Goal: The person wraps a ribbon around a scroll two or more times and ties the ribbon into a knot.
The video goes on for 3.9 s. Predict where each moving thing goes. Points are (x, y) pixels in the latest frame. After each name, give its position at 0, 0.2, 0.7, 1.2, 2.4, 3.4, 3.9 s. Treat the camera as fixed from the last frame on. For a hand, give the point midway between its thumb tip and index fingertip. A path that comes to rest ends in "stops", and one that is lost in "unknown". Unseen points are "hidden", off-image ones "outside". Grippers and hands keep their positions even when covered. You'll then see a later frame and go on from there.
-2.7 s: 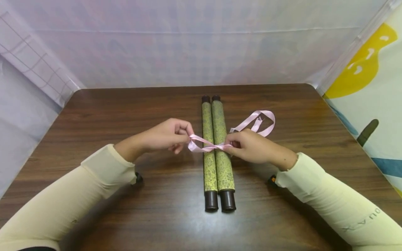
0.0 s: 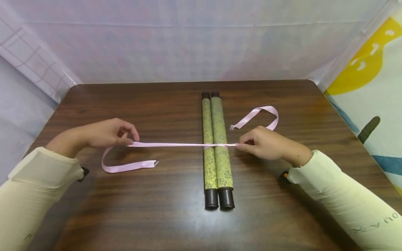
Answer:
left hand: (135, 143) (137, 143) (158, 133) (200, 141) (199, 151) (212, 145) unknown
right hand: (240, 150) (240, 151) (238, 147) (229, 145) (230, 147) (234, 147) unknown

